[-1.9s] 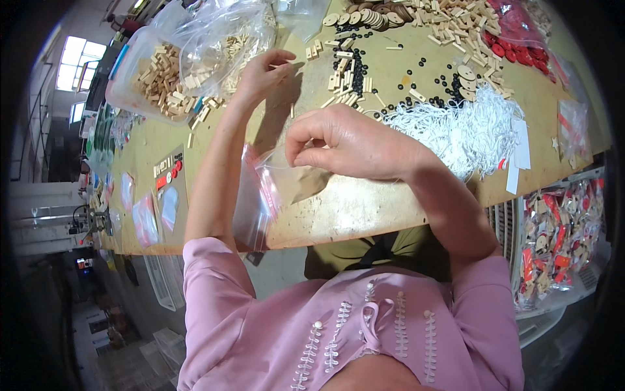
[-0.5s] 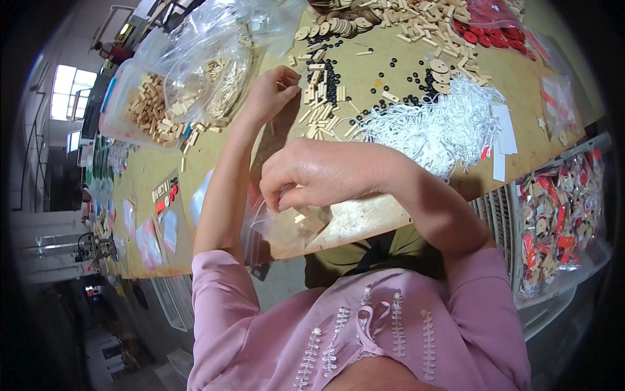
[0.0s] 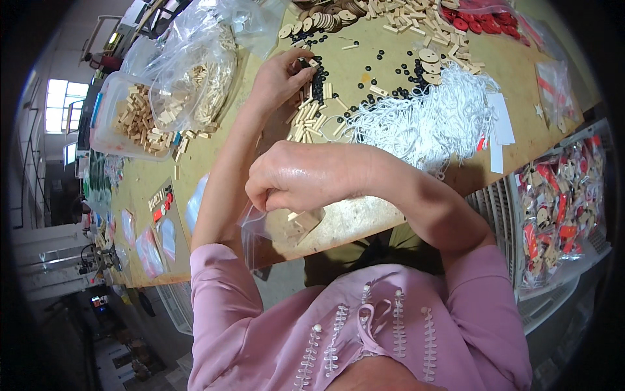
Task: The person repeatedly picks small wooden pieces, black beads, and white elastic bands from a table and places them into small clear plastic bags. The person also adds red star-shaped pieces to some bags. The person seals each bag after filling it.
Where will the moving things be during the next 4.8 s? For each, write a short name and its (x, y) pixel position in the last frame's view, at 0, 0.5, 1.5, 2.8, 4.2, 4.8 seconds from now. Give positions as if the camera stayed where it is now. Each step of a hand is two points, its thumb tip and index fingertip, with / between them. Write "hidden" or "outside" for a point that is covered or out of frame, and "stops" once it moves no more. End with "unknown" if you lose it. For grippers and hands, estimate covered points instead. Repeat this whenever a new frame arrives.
small clear zip bag: (285, 223) (292, 220) (287, 217) (288, 220) (293, 229) (267, 188)
handful of black beads: hidden (320, 79) (361, 77) (331, 102) (292, 116) (231, 111)
left hand: (312, 71)/(310, 58) (282, 103)/(291, 97) (353, 76)/(353, 69) (326, 75)/(340, 81) (283, 112)/(308, 83) (206, 97)/(239, 76)
right hand: (274, 205)/(268, 205) (275, 206)/(268, 205) (276, 196)/(269, 196) (277, 198)/(274, 198) (284, 212)/(288, 213) (274, 173)/(273, 169)

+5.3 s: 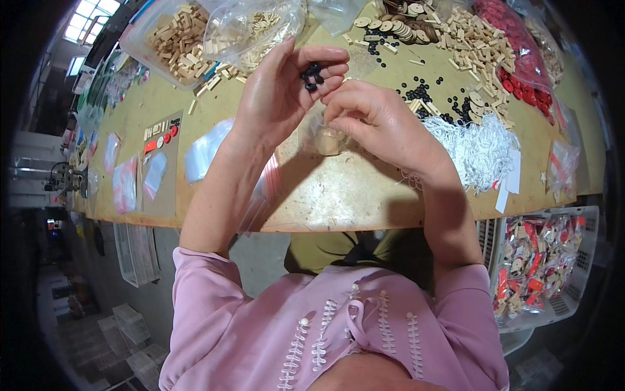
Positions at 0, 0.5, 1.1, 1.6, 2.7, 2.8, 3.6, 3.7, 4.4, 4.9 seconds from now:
small clear zip bag: (326, 133) (319, 136) (321, 129) (321, 154) (329, 125) (327, 127) (366, 161) (387, 213) (468, 199) (464, 203)
round wooden discs: (363, 22) (363, 22) (363, 22) (369, 23) (320, 104) hidden hidden hidden hidden hidden
handful of wooden blocks: hidden hidden hidden hidden hidden hidden hidden hidden (451, 52) (429, 44)
left hand: (284, 37)/(334, 52) (276, 34)/(340, 53) (277, 22)/(316, 26) (367, 32)/(366, 21) (312, 84)/(313, 79) (311, 87)/(314, 84) (346, 181)/(368, 126) (358, 200)/(386, 151) (460, 68)/(446, 47) (432, 37)/(435, 44)
right hand: (336, 123)/(337, 119) (331, 122)/(331, 119) (335, 115)/(333, 112) (328, 141)/(325, 137) (338, 117)/(333, 114) (337, 116)/(333, 116) (394, 148)/(391, 142) (435, 188)/(434, 185) (486, 209)/(491, 205) (481, 215)/(488, 209)

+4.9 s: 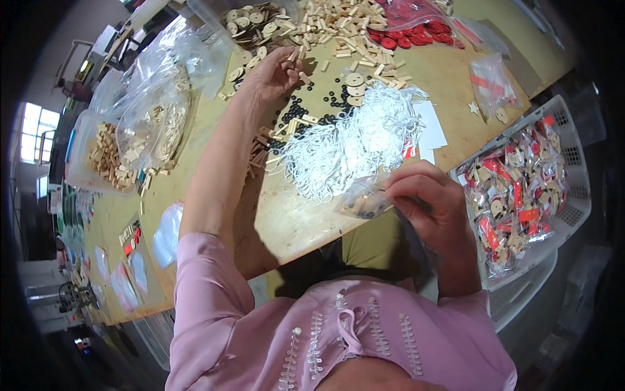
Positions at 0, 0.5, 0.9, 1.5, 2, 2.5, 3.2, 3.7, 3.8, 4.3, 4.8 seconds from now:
small clear zip bag: (364, 198) (335, 213) (305, 204) (285, 219) (310, 221) (329, 211) (333, 210) (296, 224) (291, 228) (303, 209) (292, 220)
handful of wooden blocks: (296, 55) (286, 82) (272, 145) (271, 186) hidden hidden hidden hidden hidden hidden hidden
small wooden block: hidden hidden hidden hidden hidden (328, 63) (330, 64) (309, 170) (291, 179) (263, 239) (255, 216)
left hand: (294, 47)/(303, 50) (267, 69)/(296, 63) (276, 148)/(297, 119) (278, 202)/(302, 141) (282, 94)/(290, 80) (328, 66)/(328, 60) (331, 75)/(331, 66) (301, 194)/(305, 169) (294, 193)/(298, 172) (241, 158)/(250, 154) (256, 228)/(252, 217)
right hand: (393, 198)/(394, 191) (363, 206)/(362, 200) (328, 203)/(324, 199) (308, 217)/(303, 211) (335, 227)/(330, 224) (350, 222)/(346, 215) (355, 208)/(353, 202) (324, 218)/(318, 215) (318, 224)/(313, 219) (324, 195)/(322, 191) (318, 222)/(312, 220)

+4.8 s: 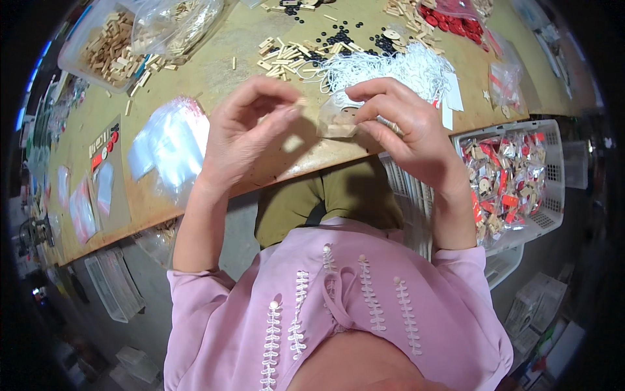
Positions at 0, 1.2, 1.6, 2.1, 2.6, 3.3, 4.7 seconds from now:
small clear zip bag: (341, 116) (376, 108) (370, 106) (369, 93) (364, 86) (362, 75) (348, 85)
handful of red wheels: (457, 25) (448, 23) (440, 20) (461, 47) stops
red plastic wheels: hidden hidden hidden (472, 80) (475, 82) (473, 71) (346, 75)
left hand: (298, 116)/(296, 103) (369, 123)/(362, 114) (367, 133)/(367, 117) (362, 117)/(358, 111) (358, 111)/(355, 105) (353, 107)/(360, 94) (340, 81)/(342, 74)
right hand: (367, 124)/(364, 120) (458, 34)/(454, 21) (453, 33)/(434, 16) (479, 66)/(478, 53) (468, 80)/(476, 79) (464, 72)/(473, 69) (464, 63)/(461, 65)

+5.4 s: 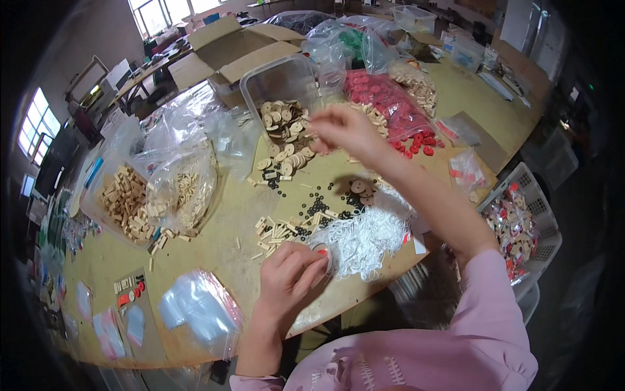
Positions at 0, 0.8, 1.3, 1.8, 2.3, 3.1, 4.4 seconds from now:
small clear zip bag: (321, 258) (305, 259) (291, 267) (295, 273) (309, 275) (316, 287) (332, 258)
red plastic wheels: (322, 254) (305, 260) (288, 264) (294, 271) (309, 279) hidden (328, 262)
red flag sticker with white back: (420, 244) (420, 244) (420, 243) (419, 245) (347, 266) (304, 299) (334, 272)
left hand: (322, 260)/(320, 257) (292, 248)/(290, 249) (275, 243)/(273, 249) (285, 256)/(284, 253) (306, 286)/(305, 279) (311, 294)/(310, 287) (368, 276)/(355, 264)
right hand: (317, 125)/(314, 120) (431, 234)/(427, 234) (426, 251)/(428, 238) (434, 240)/(434, 239) (401, 227)/(383, 223) (320, 272)/(310, 274) (352, 250)/(346, 241)

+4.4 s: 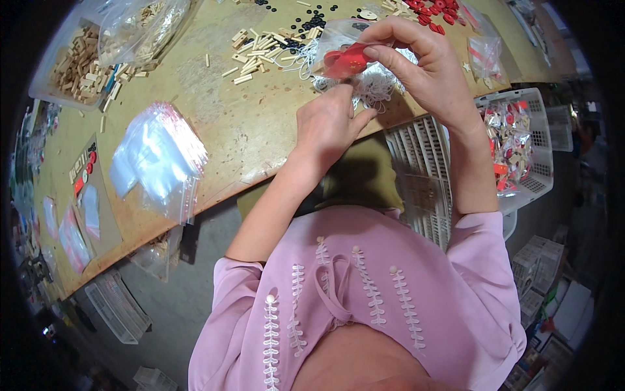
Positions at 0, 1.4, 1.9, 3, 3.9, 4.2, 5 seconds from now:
small clear zip bag: (340, 59) (289, 121) (285, 129) (287, 136) (350, 182) (479, 126) hidden
red flag sticker with white back: (352, 59) hidden hidden (295, 137) (351, 183) (478, 130) hidden
white elastic band: (357, 96) (293, 127) (286, 135) hidden hidden hidden hidden
small clear zip bag: hidden hidden hidden hidden hidden (172, 163) (214, 184)
left hand: (369, 113)/(353, 96) (301, 148)/(285, 126) (296, 146)/(280, 119) (280, 124)/(278, 118) (297, 191)/(297, 186) (267, 181)/(264, 181) (189, 181)/(190, 184)
right hand: (370, 50)/(362, 39) (310, 132)/(306, 128) (307, 136)/(305, 131) (314, 107)/(305, 105) (373, 158)/(369, 152) (500, 132)/(499, 125) (266, 164)/(260, 165)

